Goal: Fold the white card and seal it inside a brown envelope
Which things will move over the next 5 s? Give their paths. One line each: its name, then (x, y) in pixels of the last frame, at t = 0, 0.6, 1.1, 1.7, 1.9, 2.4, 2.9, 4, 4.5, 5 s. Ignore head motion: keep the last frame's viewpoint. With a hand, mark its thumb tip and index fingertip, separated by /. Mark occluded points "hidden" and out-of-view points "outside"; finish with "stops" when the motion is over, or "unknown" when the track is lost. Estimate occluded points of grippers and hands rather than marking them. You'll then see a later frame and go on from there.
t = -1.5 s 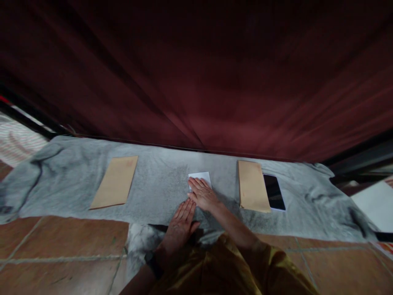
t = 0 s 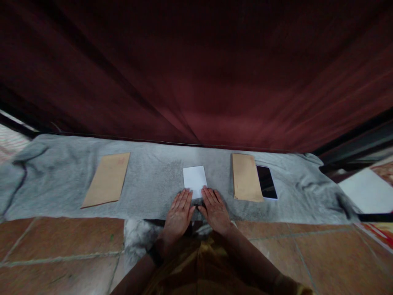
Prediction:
white folded card: (195, 181) (195, 181) (195, 181) (194, 181) (193, 181) (194, 181) (195, 180) (211, 184) (211, 183) (214, 176)
brown paper envelope: (108, 179) (108, 179) (108, 179) (108, 179) (108, 179) (108, 179) (108, 179) (109, 181) (131, 180) (161, 183)
left hand: (193, 207)/(193, 192) (202, 182)/(198, 170) (193, 185)/(185, 173) (192, 185)/(185, 173) (192, 185)/(185, 173) (189, 189)/(185, 180) (189, 187)/(189, 184) (99, 185)/(94, 188) (145, 187)/(140, 189) (175, 194)/(173, 197)
right hand: (201, 207)/(201, 191) (201, 206)/(201, 191) (201, 205)/(202, 191) (195, 183)/(196, 172) (196, 182)/(199, 171) (197, 182)/(200, 170) (200, 181)/(200, 172) (214, 185)/(215, 184) (214, 186)/(215, 183) (216, 182)/(217, 183)

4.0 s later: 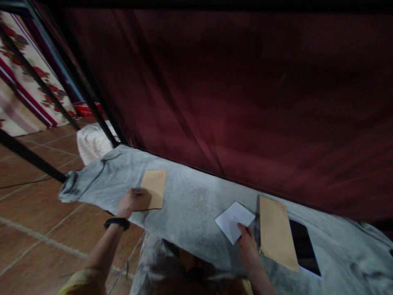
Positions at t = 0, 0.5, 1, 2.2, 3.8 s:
white folded card: (235, 221) (236, 221) (240, 213) stops
brown paper envelope: (151, 190) (168, 194) (190, 204) (188, 204) (195, 210)
left hand: (145, 191)/(141, 192) (177, 204)/(173, 204) (200, 221)/(197, 223) (197, 221)/(205, 200) (196, 229)/(203, 198)

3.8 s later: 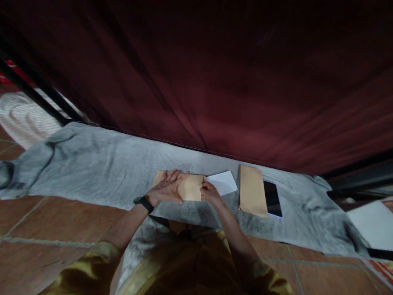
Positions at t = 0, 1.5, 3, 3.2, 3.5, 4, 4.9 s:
left hand: (181, 202)/(186, 174) (187, 203)/(198, 182) (185, 208)/(194, 183) (185, 206)/(194, 183) (182, 205)/(188, 180) stops
right hand: (199, 190)/(201, 190) (179, 189)/(188, 169) unknown

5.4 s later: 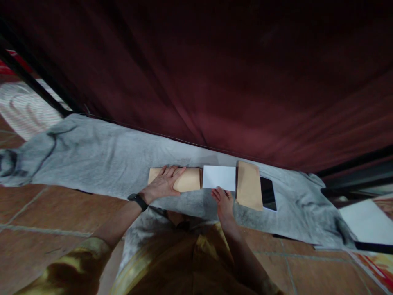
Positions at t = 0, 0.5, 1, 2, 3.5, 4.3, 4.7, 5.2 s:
white folded card: (219, 178) (215, 178) (214, 177) (210, 176) (205, 183) (206, 183) hidden hidden
left hand: (178, 193)/(184, 169) (179, 193)/(184, 168) (179, 191)/(183, 166) (179, 194)/(186, 168) (182, 183)/(181, 164) (164, 178)/(160, 169) (164, 178)/(162, 170) (165, 178)/(164, 171)
right hand: (218, 189)/(221, 190) (215, 189)/(214, 191) (216, 188)/(213, 192) (208, 186)/(207, 188) (207, 188)/(205, 188) stops

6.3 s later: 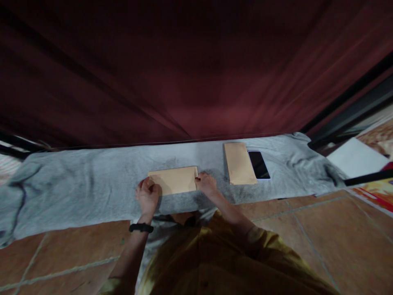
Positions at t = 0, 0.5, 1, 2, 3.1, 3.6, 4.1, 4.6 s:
brown paper envelope: (173, 180) (172, 181) (173, 181) (192, 169) stops
right hand: (197, 179)/(198, 179) (197, 179)/(197, 181) (200, 172)/(199, 171) (210, 179)/(211, 182) (207, 186)/(205, 187) (206, 184)/(205, 185) stops

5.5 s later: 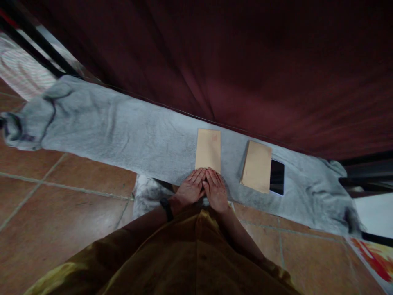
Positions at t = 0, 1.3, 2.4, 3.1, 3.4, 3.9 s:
left hand: (205, 189)/(206, 174) (200, 190)/(198, 172) (212, 194)/(212, 175) (205, 193)/(201, 173) (204, 185)/(201, 174) (199, 169)/(197, 162)
right hand: (205, 183)/(205, 171) (202, 184)/(204, 172) (215, 185)/(214, 173) (214, 186)/(216, 173) (215, 184)/(215, 173) (215, 182)/(215, 172)

